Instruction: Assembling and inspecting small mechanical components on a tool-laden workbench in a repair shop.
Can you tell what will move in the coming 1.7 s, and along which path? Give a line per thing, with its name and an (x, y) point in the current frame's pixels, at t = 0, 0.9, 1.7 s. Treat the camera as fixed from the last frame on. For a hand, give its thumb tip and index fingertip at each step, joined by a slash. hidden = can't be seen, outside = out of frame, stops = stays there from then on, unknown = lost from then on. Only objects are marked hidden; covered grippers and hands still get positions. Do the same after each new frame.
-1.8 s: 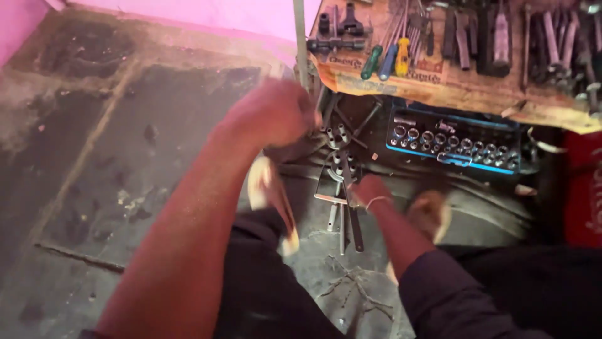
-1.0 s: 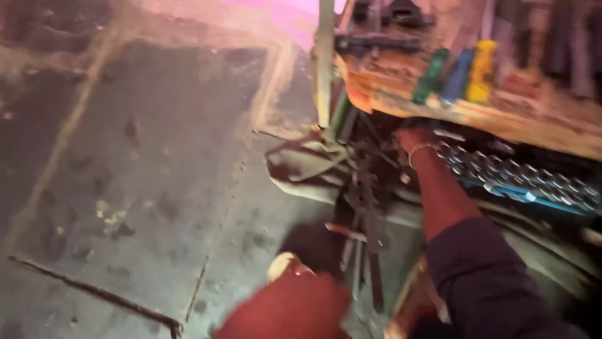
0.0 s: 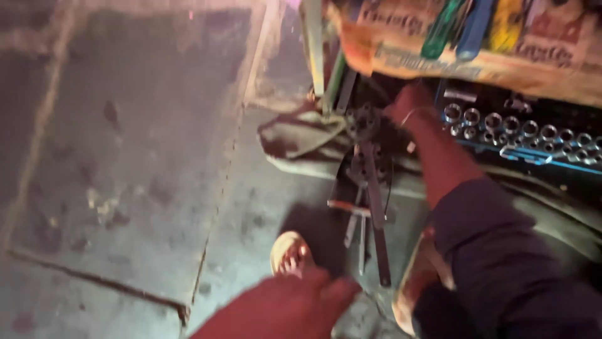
T-handle socket wrench: (381, 92) (349, 248) (334, 198)
right hand: (385, 116)/(400, 109) (382, 192)/(381, 192) (313, 87)/(352, 72)

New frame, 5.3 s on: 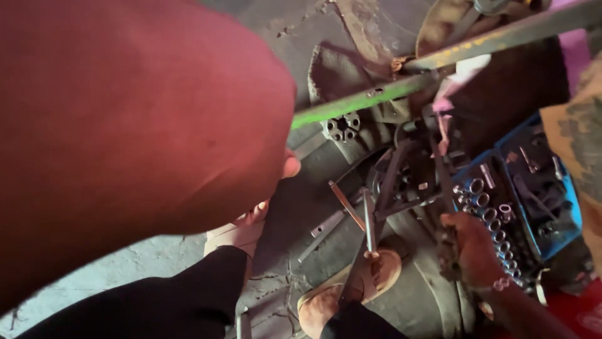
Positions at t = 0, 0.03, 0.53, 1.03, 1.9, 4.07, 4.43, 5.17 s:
black phone holder mount: hidden hidden (403, 141) (403, 141) (448, 229) outside outside outside
green metal bar: (356, 105) (356, 105) (292, 172) stops
round-headed clutch holder tool: (340, 126) (340, 126) (339, 153) (330, 156) (319, 161) (319, 161) hidden hidden
round-headed clutch holder tool: (431, 122) (426, 131) (323, 207) (282, 216) stops
pink paper scrap: (451, 89) (451, 89) (451, 89) (379, 155) hidden hidden hidden hidden
dirty brown rag: (449, 256) (446, 262) hidden hidden (456, 275) outside outside outside
right hand: (450, 216)/(447, 231) (446, 224)/(443, 239) (390, 305)/(397, 287) (383, 273)/(397, 259) (440, 230)/(434, 202) outside outside outside

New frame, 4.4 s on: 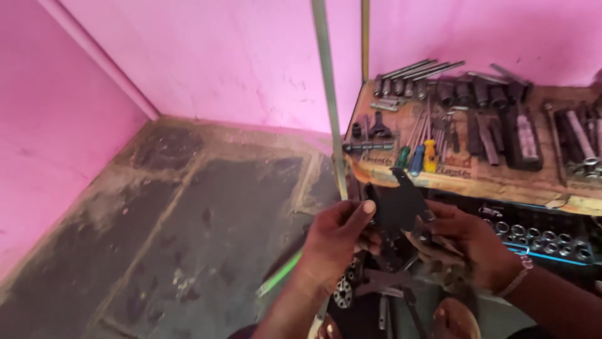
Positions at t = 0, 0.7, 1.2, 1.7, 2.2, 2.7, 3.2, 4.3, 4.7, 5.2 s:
black phone holder mount: (397, 203) (389, 205) (395, 211) (394, 209) (393, 216) (388, 218) (383, 215) (369, 243) (376, 252) (371, 231)
dirty brown rag: (446, 268) (441, 259) (444, 258) (445, 257) (453, 262) (431, 265) (437, 266) (425, 287) (421, 294) hidden
left hand: (366, 209)/(376, 215) (367, 207)/(379, 204) (368, 205)/(383, 211) (370, 206)/(385, 207) (378, 214)/(382, 224) (381, 215)/(390, 201) (385, 224)/(390, 200) (388, 259)/(375, 218) (377, 262)/(378, 233) (365, 243)/(369, 209)
right hand: (429, 222)/(403, 207) (423, 216)/(408, 206) (426, 216)/(410, 208) (430, 215)/(411, 208) (428, 227)/(414, 215) (423, 232)/(415, 209) (435, 237)/(418, 213) (402, 287)/(414, 257) (420, 237)/(419, 255) (400, 264)/(407, 255)

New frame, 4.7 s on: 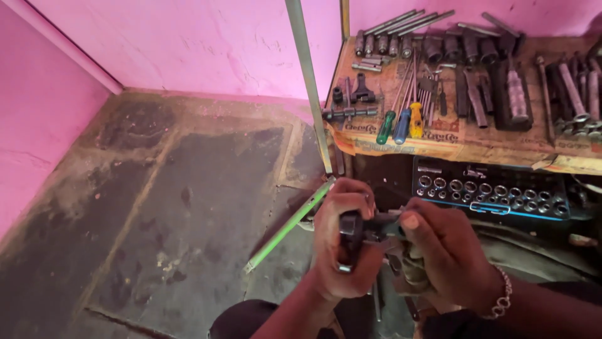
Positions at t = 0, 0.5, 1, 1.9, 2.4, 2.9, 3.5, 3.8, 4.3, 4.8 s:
black phone holder mount: (362, 231) (356, 208) (356, 208) (353, 209) (355, 207) (351, 205) (346, 192) (349, 202) (353, 204) (350, 196)
dirty brown rag: (410, 270) hidden hidden hidden hidden (406, 251) (411, 255) (411, 256) (411, 259) (416, 264)
left hand: (364, 242)/(363, 212) (350, 221)/(353, 184) (351, 219)/(355, 187) (344, 217)/(349, 186) (351, 198)/(351, 186) (348, 164)/(353, 181) (353, 178)/(346, 179) (345, 175)/(347, 180) (346, 184)/(345, 188) (346, 189)/(345, 189)
right hand: (409, 211)/(408, 228) (388, 239)/(395, 231) (390, 249)/(391, 235) (383, 245)/(380, 212) (388, 238)/(384, 211) (393, 229)/(393, 208) (396, 214)/(395, 210) (390, 233)/(393, 213) (393, 224)/(399, 214) (393, 223)/(397, 233)

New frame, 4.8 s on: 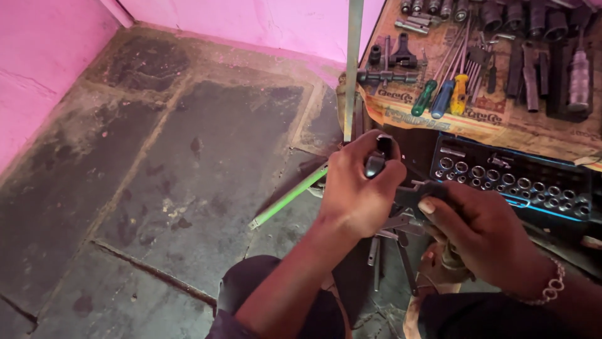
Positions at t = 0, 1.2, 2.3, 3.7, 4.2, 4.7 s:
black phone holder mount: (390, 174) (387, 183) (388, 188) hidden hidden (397, 152)
right hand: (430, 208)/(432, 220) (413, 223)/(420, 202) (427, 209)/(426, 213) (404, 153)/(395, 147) unknown

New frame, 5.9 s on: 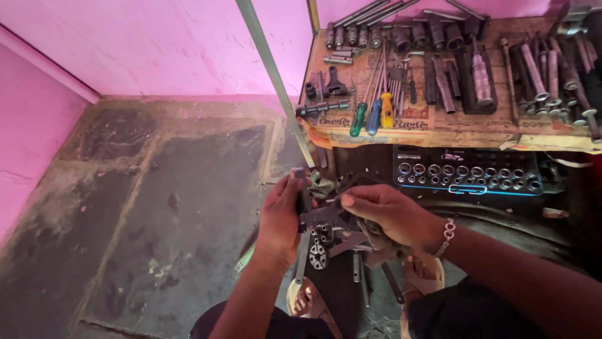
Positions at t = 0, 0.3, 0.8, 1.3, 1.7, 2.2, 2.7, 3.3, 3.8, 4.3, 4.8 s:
black phone holder mount: (318, 209) (332, 170) (329, 184) (341, 171) (345, 182) (346, 182) (339, 189) (322, 197) (336, 198) (338, 193) (339, 191)
dirty brown rag: (380, 245) (381, 226) (388, 228) (394, 223) (403, 225) (405, 221) hidden hidden (394, 207) (393, 212) (391, 217)
left hand: (295, 180)/(307, 175) (302, 186)/(316, 170) (295, 169)/(321, 178) (308, 174)/(333, 185) (315, 174)/(337, 177) (314, 171)/(338, 166) (335, 172)/(346, 173) (296, 169)/(320, 170) (309, 164)/(333, 166) (317, 165)/(340, 173) (317, 165)/(341, 173)
right hand: (347, 199)/(341, 213) (363, 177)/(349, 192) (367, 182)/(359, 198) (374, 173)/(361, 192) (379, 174)/(362, 184) (380, 182)/(372, 181) (347, 229)/(348, 213) (370, 215)/(328, 190) (375, 185)/(374, 185) (372, 181)/(368, 175) (371, 187)/(368, 175)

